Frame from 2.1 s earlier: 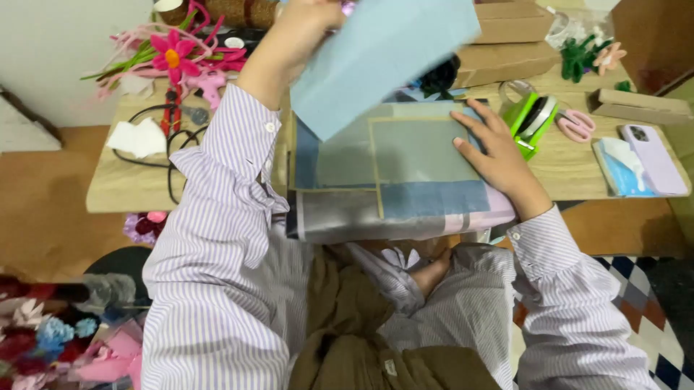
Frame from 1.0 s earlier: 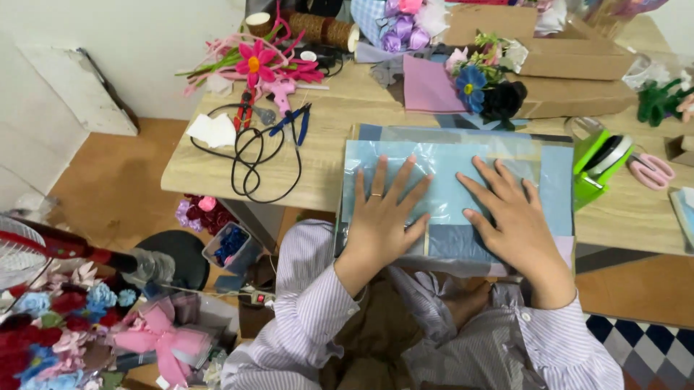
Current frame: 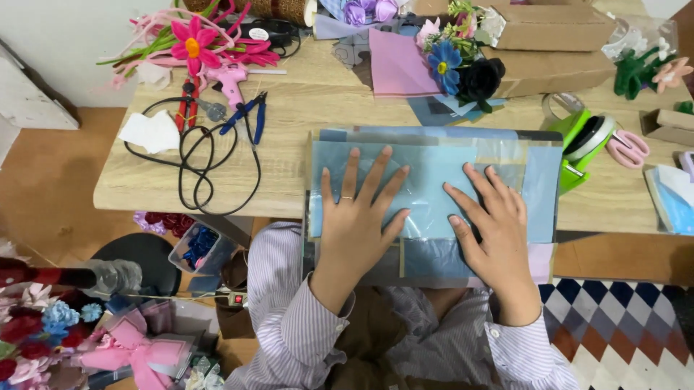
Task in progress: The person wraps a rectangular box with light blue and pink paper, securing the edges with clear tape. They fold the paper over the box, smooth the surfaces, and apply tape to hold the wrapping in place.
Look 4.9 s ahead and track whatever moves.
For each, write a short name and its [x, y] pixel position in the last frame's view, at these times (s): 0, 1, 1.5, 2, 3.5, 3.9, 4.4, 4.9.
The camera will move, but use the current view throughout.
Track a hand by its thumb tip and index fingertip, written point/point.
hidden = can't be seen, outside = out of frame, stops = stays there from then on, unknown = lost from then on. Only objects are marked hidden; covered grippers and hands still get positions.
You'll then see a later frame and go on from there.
light blue paper sheet: [394, 191] [391, 186] [388, 191] [392, 188] [401, 185] [393, 186] [401, 183] [408, 184]
piece of clear tape: hidden hidden hidden [576, 162] [483, 138] [384, 146] [396, 147] [379, 140]
left hand: [408, 208]/[407, 168] [413, 225]/[408, 163] [426, 216]/[409, 155] [428, 216]/[411, 157] [437, 211]/[414, 153] [396, 186]/[392, 160] [383, 182]/[384, 161] [366, 144]/[376, 128]
right hand: [452, 215]/[445, 188] [441, 218]/[451, 180] [579, 192]/[557, 163] [586, 154]/[571, 171] [506, 125]/[490, 124] [387, 140]/[386, 144] [402, 133]/[399, 148] [404, 131]/[407, 153]

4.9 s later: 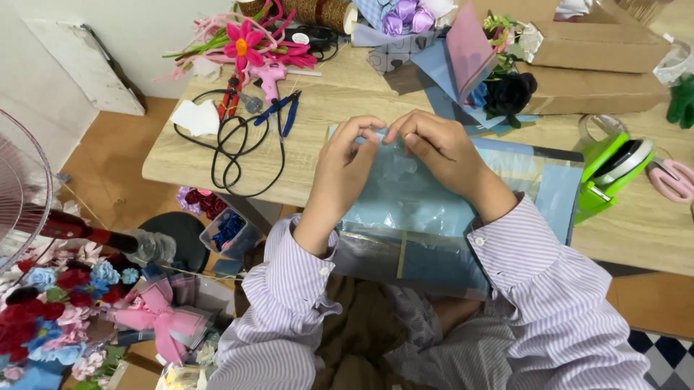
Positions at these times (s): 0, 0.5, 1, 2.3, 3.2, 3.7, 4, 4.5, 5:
light blue paper sheet: [407, 184] [397, 186] [395, 189] [398, 187] [398, 187] [393, 187] [394, 182] [401, 179] [399, 167]
left hand: [372, 143]/[383, 128] [368, 129]/[369, 133] [372, 136]/[368, 143] [375, 145]/[370, 140] [403, 179]/[417, 149] [443, 210]/[429, 156] [441, 201]/[425, 149] [359, 214]/[357, 177] [328, 182]/[330, 160]
right hand: [404, 131]/[408, 153] [393, 129]/[405, 145] [388, 132]/[410, 147] [386, 137]/[416, 149] [425, 122]/[437, 140] [446, 96]/[436, 107] [437, 200]/[432, 163] [441, 214]/[456, 165] [438, 207]/[457, 155]

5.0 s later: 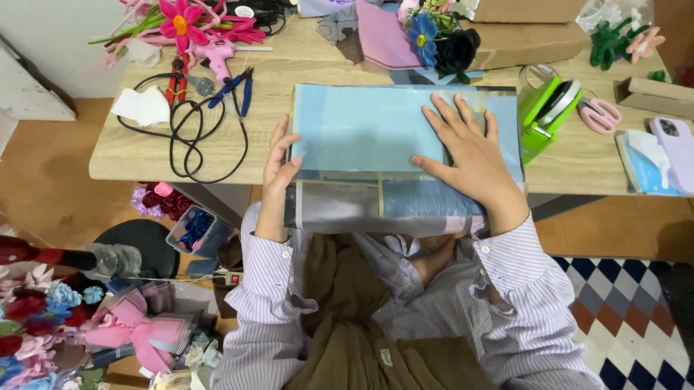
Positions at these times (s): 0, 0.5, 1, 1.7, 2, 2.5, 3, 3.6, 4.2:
light blue paper sheet: [369, 129] [373, 116] [379, 120] [375, 121] [372, 121] [364, 124] stops
piece of clear tape: hidden hidden hidden [534, 160] [469, 140] [363, 166] [371, 165] [366, 163] [384, 167]
left hand: [300, 154]/[298, 132] [301, 141]/[304, 122] [309, 140]/[307, 120] [304, 142]/[301, 119] [300, 145]/[303, 127] [337, 152]/[350, 128] [360, 163]/[361, 157] [350, 160]/[354, 153] [373, 159]/[369, 162]
right hand: [410, 160]/[421, 109] [555, 110]/[569, 75] [555, 120]/[552, 126] [534, 161]/[526, 164] [486, 135]/[478, 150] [374, 160]/[395, 170] [377, 161]/[396, 175] [375, 158]/[394, 171] [386, 163]/[397, 174]

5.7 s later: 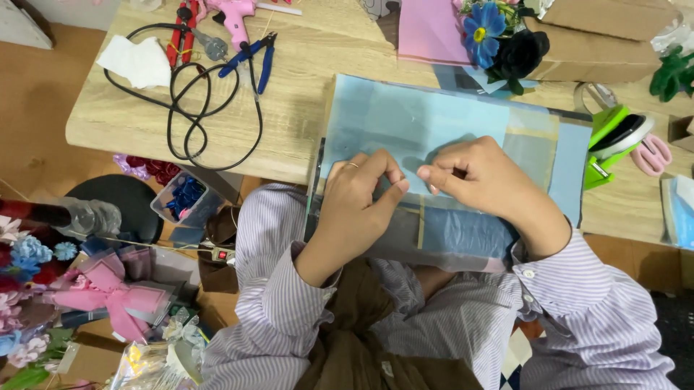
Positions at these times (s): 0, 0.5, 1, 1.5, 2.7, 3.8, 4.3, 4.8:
light blue paper sheet: [414, 143] [415, 135] [416, 132] [416, 135] [422, 127] [418, 123] stops
piece of clear tape: [413, 180] [424, 185] [418, 181] [414, 183] [415, 140] [412, 170] stops
left hand: [406, 184]/[396, 191] [410, 190]/[409, 195] [411, 190]/[412, 192] [393, 175]/[391, 183] [393, 155]/[393, 161] [395, 166]/[388, 171] [387, 166]/[394, 163] [378, 172]/[392, 156]
right hand: [415, 172]/[434, 195] [421, 138]/[456, 190] [425, 176]/[420, 166] [424, 188]/[436, 191] [435, 158]/[436, 163] [424, 174]/[439, 179] [421, 178]/[444, 176] [435, 177]/[451, 167]

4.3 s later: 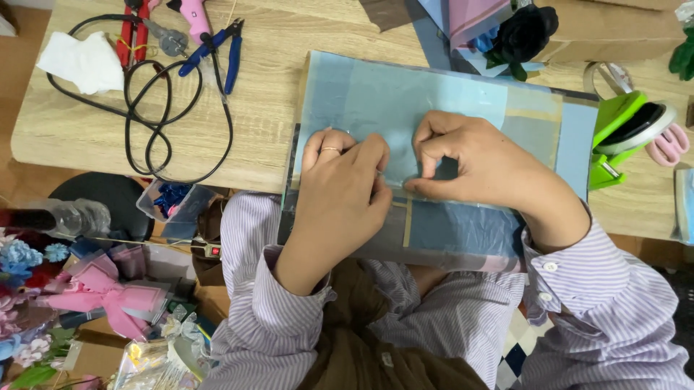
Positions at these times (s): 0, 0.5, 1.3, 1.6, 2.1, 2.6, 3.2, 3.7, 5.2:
light blue paper sheet: [401, 128] [402, 127] [403, 131] [409, 141] [412, 160] [403, 158] [404, 148] [402, 145] [399, 175]
green tape dispenser: [625, 136] [625, 136] [625, 136] [625, 136] [625, 136] [625, 136] [623, 157] [624, 168] [640, 214]
piece of clear tape: hidden hidden hidden hidden hidden hidden hidden [663, 184] [514, 193]
left hand: [368, 178]/[375, 176] [359, 184]/[374, 167] [380, 194]/[380, 169] [384, 205]/[382, 184] [468, 198]/[482, 179] [492, 156]/[516, 120] [490, 151]/[509, 112] [488, 150]/[505, 114] [481, 175]/[515, 177]
right hand: [409, 187]/[435, 186] [425, 185]/[443, 175] [442, 132]/[452, 125] [464, 188]/[467, 149] [449, 226]/[472, 180] [672, 193]/[680, 175] [584, 185]/[615, 170] [669, 183]/[679, 181] [513, 206]/[513, 200]

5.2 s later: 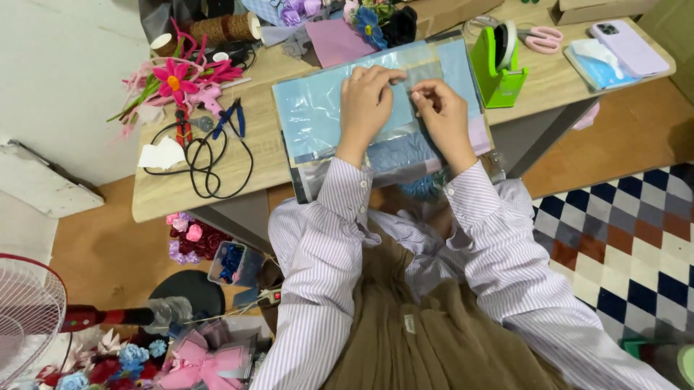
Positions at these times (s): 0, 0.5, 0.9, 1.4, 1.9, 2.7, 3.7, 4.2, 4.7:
left hand: [385, 86]/[406, 78] [388, 75]/[410, 74] [405, 77]/[405, 83] [403, 79]/[405, 80] [403, 80]/[402, 81] [406, 80]/[404, 81] [411, 101]/[403, 63] [397, 68]/[392, 57] [338, 183]/[333, 158]
right hand: [414, 94]/[413, 91] [412, 93]/[410, 89] [412, 101]/[409, 96] [410, 103]/[428, 68] [409, 99]/[425, 97] [410, 98]/[426, 96] [422, 111]/[421, 105] [426, 109]/[422, 103] [420, 130]/[412, 101]

